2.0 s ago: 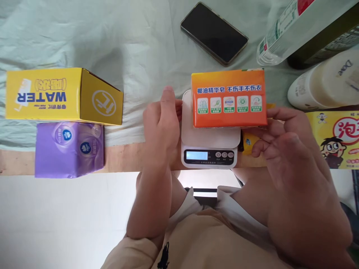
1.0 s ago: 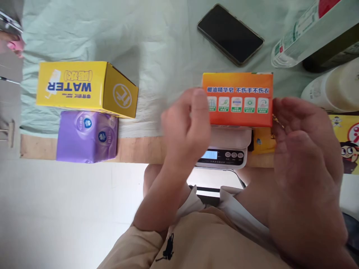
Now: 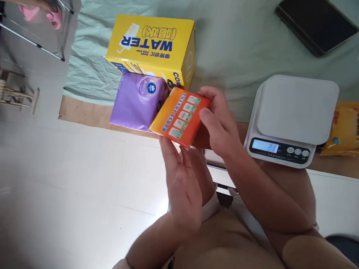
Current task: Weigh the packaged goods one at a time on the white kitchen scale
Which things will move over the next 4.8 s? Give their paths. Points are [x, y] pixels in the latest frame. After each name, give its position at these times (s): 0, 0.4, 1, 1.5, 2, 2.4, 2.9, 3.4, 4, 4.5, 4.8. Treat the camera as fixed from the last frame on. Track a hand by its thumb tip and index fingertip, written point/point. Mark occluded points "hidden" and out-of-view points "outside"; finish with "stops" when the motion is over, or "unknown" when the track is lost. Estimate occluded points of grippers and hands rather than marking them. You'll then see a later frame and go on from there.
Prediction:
orange soap multipack: [181, 117] [180, 117] [176, 109] stops
small yellow soap packet: [344, 129] [344, 129] [344, 129] [344, 129] outside outside [345, 105] [313, 109] [313, 109] [314, 108] [311, 104]
left hand: [181, 163]/[175, 126] [184, 172]/[179, 144] [194, 172]/[185, 144] outside outside/[351, 139] outside outside [285, 115]/[270, 95] [282, 121]/[283, 96] [316, 141]/[317, 111] [326, 138]/[310, 117]
right hand: [196, 112]/[197, 96] [196, 127]/[202, 103] [201, 139]/[201, 111] outside outside outside [346, 115]/[357, 103] outside outside [329, 123]/[323, 112] [326, 122]/[311, 109]

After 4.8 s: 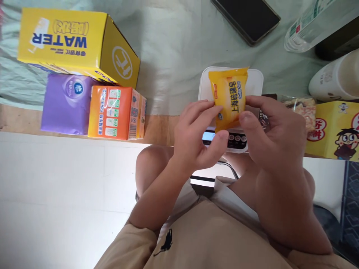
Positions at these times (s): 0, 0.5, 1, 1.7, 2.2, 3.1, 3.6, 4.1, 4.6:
small yellow soap packet: [228, 98] [172, 110] [178, 110] [187, 108] stops
brown cocoa biscuit packet: [268, 112] [268, 112] [268, 112] [268, 112] [269, 112] [263, 104] [243, 100] [243, 100] [235, 99]
left hand: [223, 131]/[225, 111] [159, 103]/[163, 121] [178, 109]/[175, 128] [189, 107]/[185, 129] [244, 135]/[235, 151] [261, 131]/[257, 110] [216, 124]/[224, 109] [204, 122]/[214, 113] [253, 140]/[242, 118]
right hand: [239, 114]/[234, 102] [171, 137]/[175, 136] [231, 125]/[223, 113] [296, 116]/[290, 105] [255, 123]/[262, 101] [259, 113]/[256, 95] [281, 104]/[264, 92] [284, 101]/[264, 94] [260, 107]/[250, 100]

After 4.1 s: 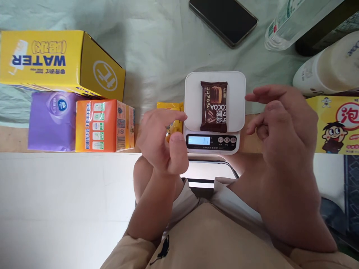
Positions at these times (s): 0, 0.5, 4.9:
brown cocoa biscuit packet: [214, 106] [214, 106] [147, 125]
left hand: [180, 134]/[193, 122] [234, 146]/[226, 122] [320, 152]/[274, 123]
right hand: [264, 103]/[246, 96] [242, 110]/[234, 103] [265, 153]/[272, 131]

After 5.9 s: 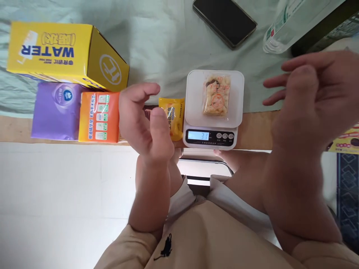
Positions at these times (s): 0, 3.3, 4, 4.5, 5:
yellow cream puff box: [347, 140] [325, 116] [251, 71] [224, 81] [224, 81]
left hand: [156, 107]/[157, 87] [323, 138]/[299, 108] unknown

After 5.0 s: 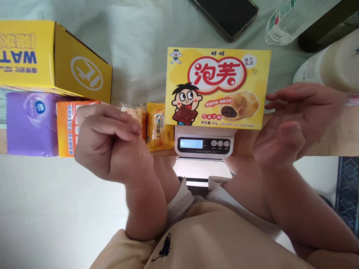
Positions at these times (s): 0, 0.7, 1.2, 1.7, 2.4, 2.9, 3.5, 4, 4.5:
yellow cream puff box: [217, 87] [217, 87] [216, 89] hidden [89, 60] hidden [100, 67] [121, 71] [131, 70]
left hand: [126, 117]/[122, 137] [153, 108]/[159, 99] [166, 115]/[170, 99] [79, 148]/[75, 96] unknown
right hand: [280, 131]/[282, 97] [262, 121]/[267, 96] [250, 116]/[261, 90] unknown

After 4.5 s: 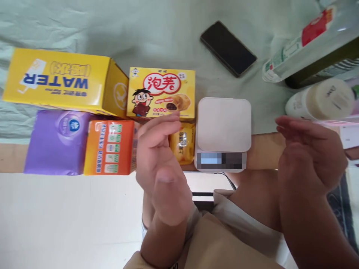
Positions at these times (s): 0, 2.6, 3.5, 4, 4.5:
blue toothpaste box: hidden [255, 113] [282, 124] [272, 120] [250, 118]
right hand: [281, 147]/[292, 122] [235, 165]/[264, 159] [289, 174]/[289, 150] [241, 172]/[275, 141] unknown

